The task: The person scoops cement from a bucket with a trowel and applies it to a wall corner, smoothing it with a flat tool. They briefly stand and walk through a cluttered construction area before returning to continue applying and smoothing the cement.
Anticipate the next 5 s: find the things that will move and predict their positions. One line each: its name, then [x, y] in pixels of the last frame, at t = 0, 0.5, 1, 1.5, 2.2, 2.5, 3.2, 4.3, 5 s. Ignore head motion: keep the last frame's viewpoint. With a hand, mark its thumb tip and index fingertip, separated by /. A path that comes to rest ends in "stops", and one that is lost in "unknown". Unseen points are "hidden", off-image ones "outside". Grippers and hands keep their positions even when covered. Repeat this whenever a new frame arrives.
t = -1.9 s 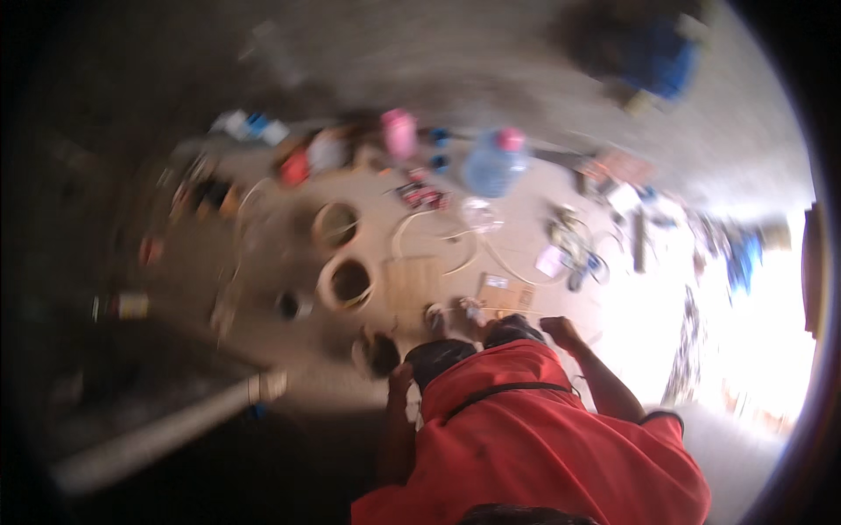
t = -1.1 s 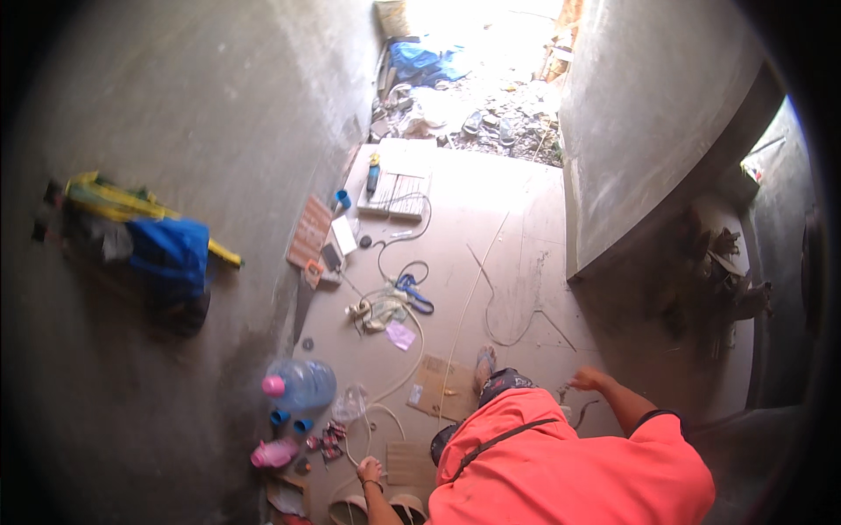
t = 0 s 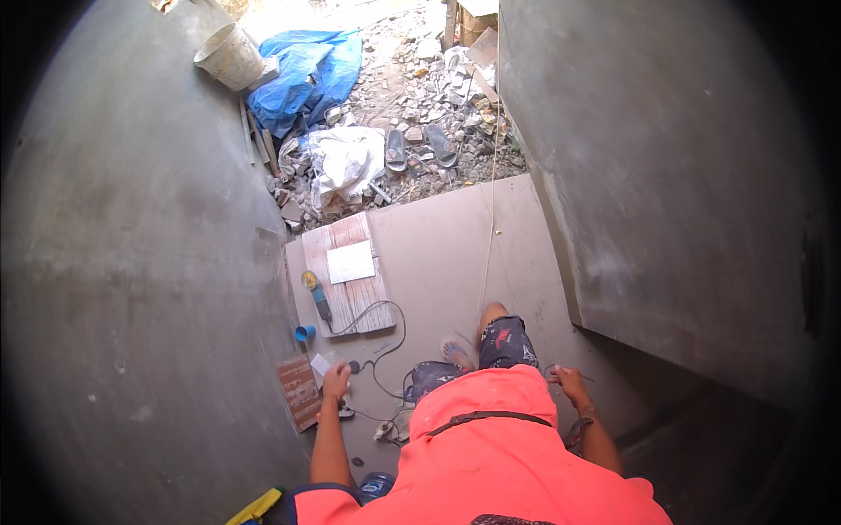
left hand: [349, 370]/[345, 366] [380, 265]/[378, 264] [332, 185]/[334, 187] [357, 56]/[358, 59] [329, 20]/[331, 21] outside outside stops
right hand: [556, 370]/[553, 378] [561, 189]/[560, 199] [490, 125]/[497, 133] [442, 41]/[450, 61] outside [411, 2]/[409, 7] [420, 35]/[416, 38] [528, 1]/outside [492, 2]/[494, 6]

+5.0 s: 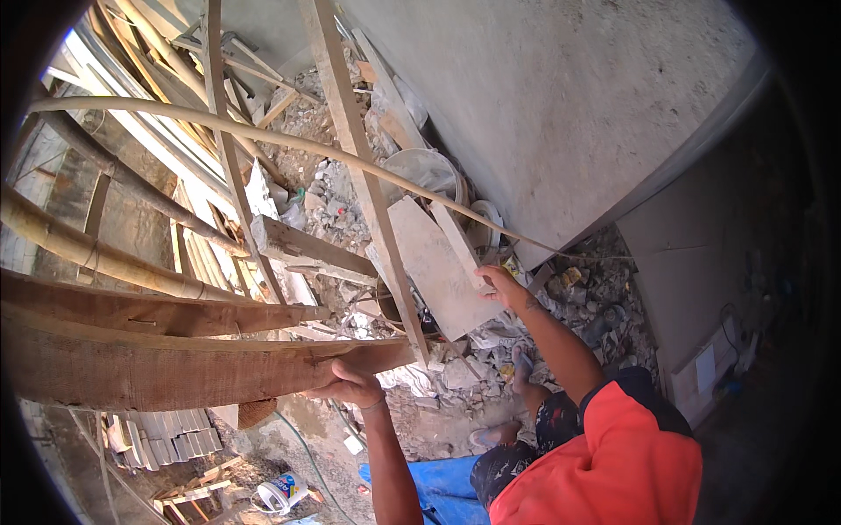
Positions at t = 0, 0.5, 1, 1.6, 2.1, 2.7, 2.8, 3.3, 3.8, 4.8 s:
narrow pale tile strip: [457, 243] [452, 248] [429, 190] [429, 190] hidden hidden hidden hidden hidden hidden
left hand: [332, 362]/[290, 384] [334, 361]/[291, 385] [338, 358]/[294, 380] [417, 445]/[399, 432] outside outside outside outside outside/[413, 524] [278, 491]/[281, 487]
right hand: [477, 273]/[477, 272] [464, 295]/[465, 285] [433, 235]/[418, 241] [589, 396]/[593, 388] [508, 413]/[512, 407] [441, 460]/[444, 453] [454, 452]/[458, 444] [364, 440]/[367, 437] [389, 425]/[392, 426] [258, 428]/[262, 431]

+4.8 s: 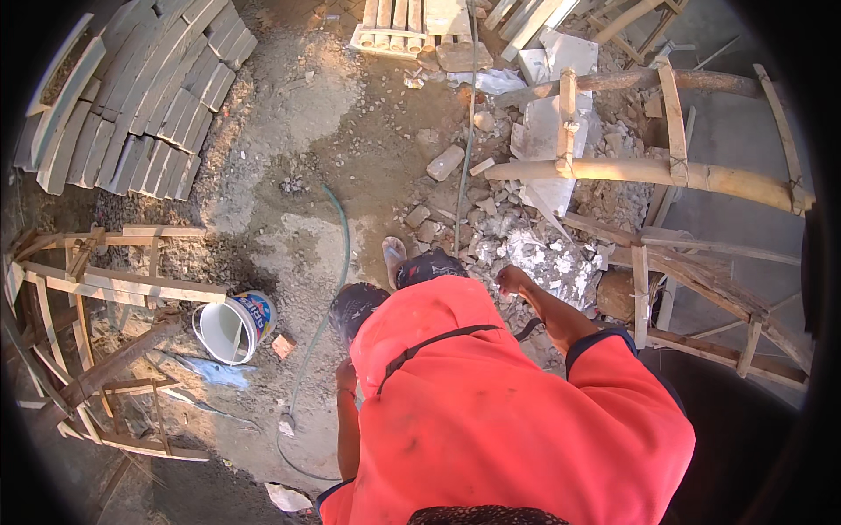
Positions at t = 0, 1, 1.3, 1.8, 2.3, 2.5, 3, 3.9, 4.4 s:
small brown rectangular offcut: [482, 167] [482, 167] [478, 168] [489, 141] [523, 59] [488, 93] [605, 120] hidden hidden
left hand: [353, 364]/[354, 356] [305, 253]/[303, 256] [319, 236]/[317, 243] [326, 203]/[324, 209] [345, 137]/[347, 139] [349, 112]/[350, 115] [327, 118]/[328, 123] [341, 170]/[341, 178] [332, 207]/[337, 208]
right hand: [491, 281]/[489, 287] [487, 179]/[487, 179] [486, 163]/[487, 157] [503, 136]/[488, 144] [541, 69]/[515, 55] [504, 96]/[478, 95] [597, 145]/[585, 140] [516, 135]/[513, 137] [401, 77]/[398, 80]

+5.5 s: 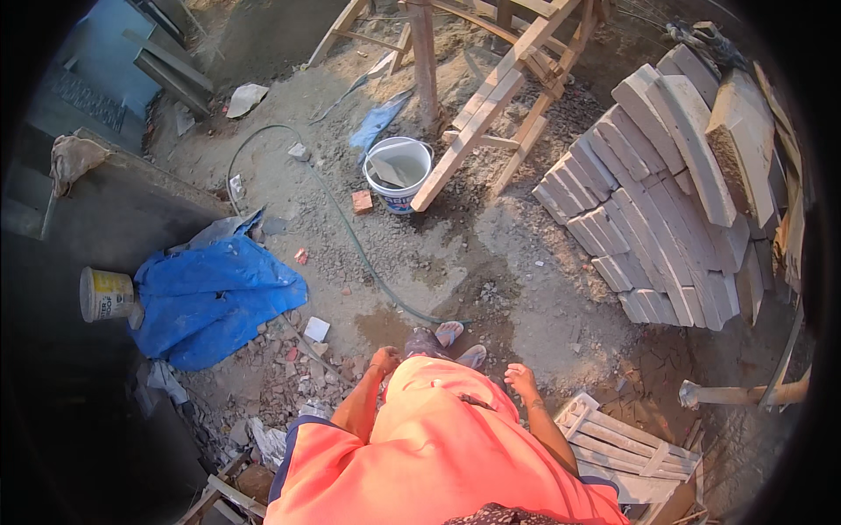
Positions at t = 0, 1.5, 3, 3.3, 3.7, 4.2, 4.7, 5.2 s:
long reddish-brown wooden board: hidden [194, 77] [194, 77] [194, 77] [194, 77] [194, 77] [194, 77] [153, 19]
left hand: [399, 360]/[397, 352] [360, 345]/[360, 344] [224, 215]/[227, 216] [212, 172]/[214, 177] [190, 162]/[193, 165] [184, 126]/[185, 128] [167, 104]/[167, 105] [143, 69]/[140, 69]
right hand: [509, 372]/[508, 367] [495, 345]/[494, 344] [316, 153]/[319, 155] [255, 97]/[257, 99] [241, 106]/[243, 108] [240, 77]/[242, 76] [167, 54]/[168, 49] [157, 55]/[159, 50]

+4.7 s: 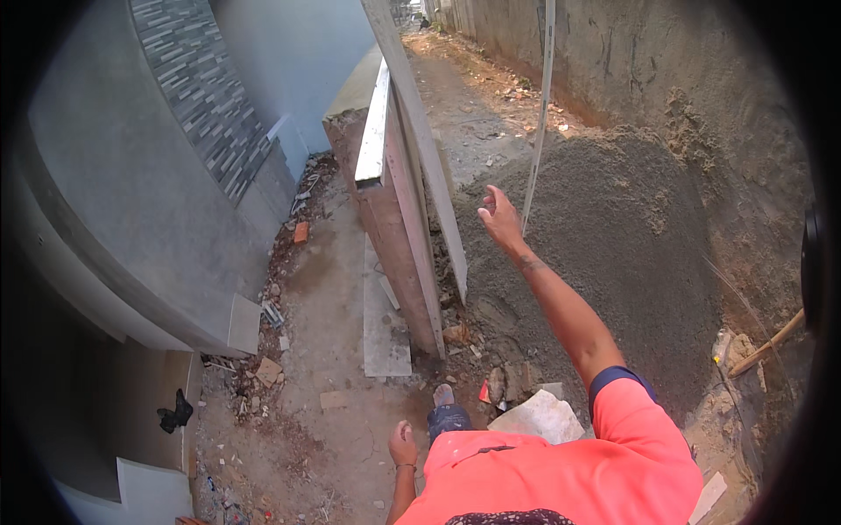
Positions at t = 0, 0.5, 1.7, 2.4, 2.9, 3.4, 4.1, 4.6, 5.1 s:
long reddish-brown wooden board: [420, 144] [374, 12] hidden hidden hidden hidden hidden hidden hidden
left hand: [409, 429]/[405, 422] [366, 209]/[349, 192] [455, 456]/[455, 448] [630, 435]/[629, 431] [652, 408]/[648, 403] outside outside outside outside
right hand: [481, 214]/[491, 191] [419, 152]/[430, 131] unknown

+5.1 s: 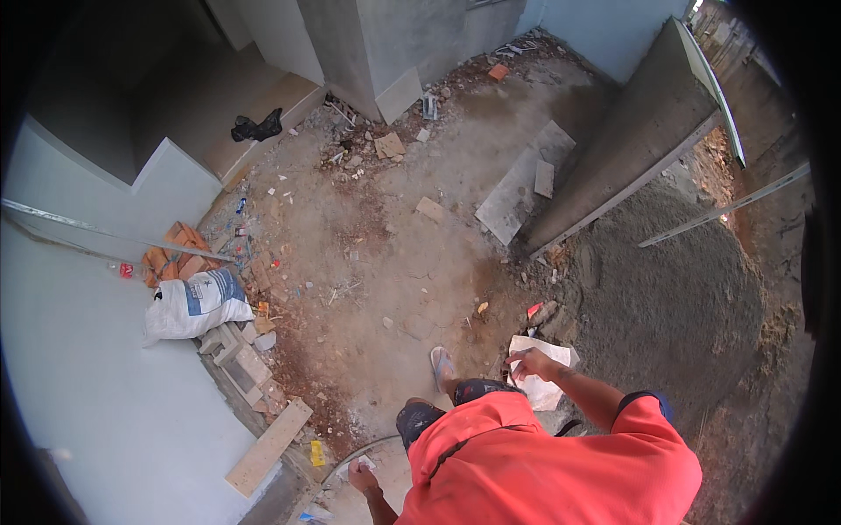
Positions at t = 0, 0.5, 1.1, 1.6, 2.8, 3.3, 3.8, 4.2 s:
rectangular off-white ceramic tile: [399, 96] [399, 96] [399, 96] [399, 96] [473, 122] [403, 209] [396, 333] [364, 452]
left hand: [363, 465]/[363, 463] [319, 398]/[321, 397] [347, 222]/[346, 219] [399, 145]/[400, 149] [472, 56]/[477, 52] [407, 103]/[438, 116] [472, 327]/[470, 330] [434, 489]/[435, 483]
right hand: [514, 359]/[510, 365] [504, 358]/[508, 344] [528, 205]/[511, 215] [480, 229]/[472, 243] [487, 85]/[486, 87] [390, 149]/[412, 145] [391, 332]/[408, 324] [381, 467]/[394, 460]

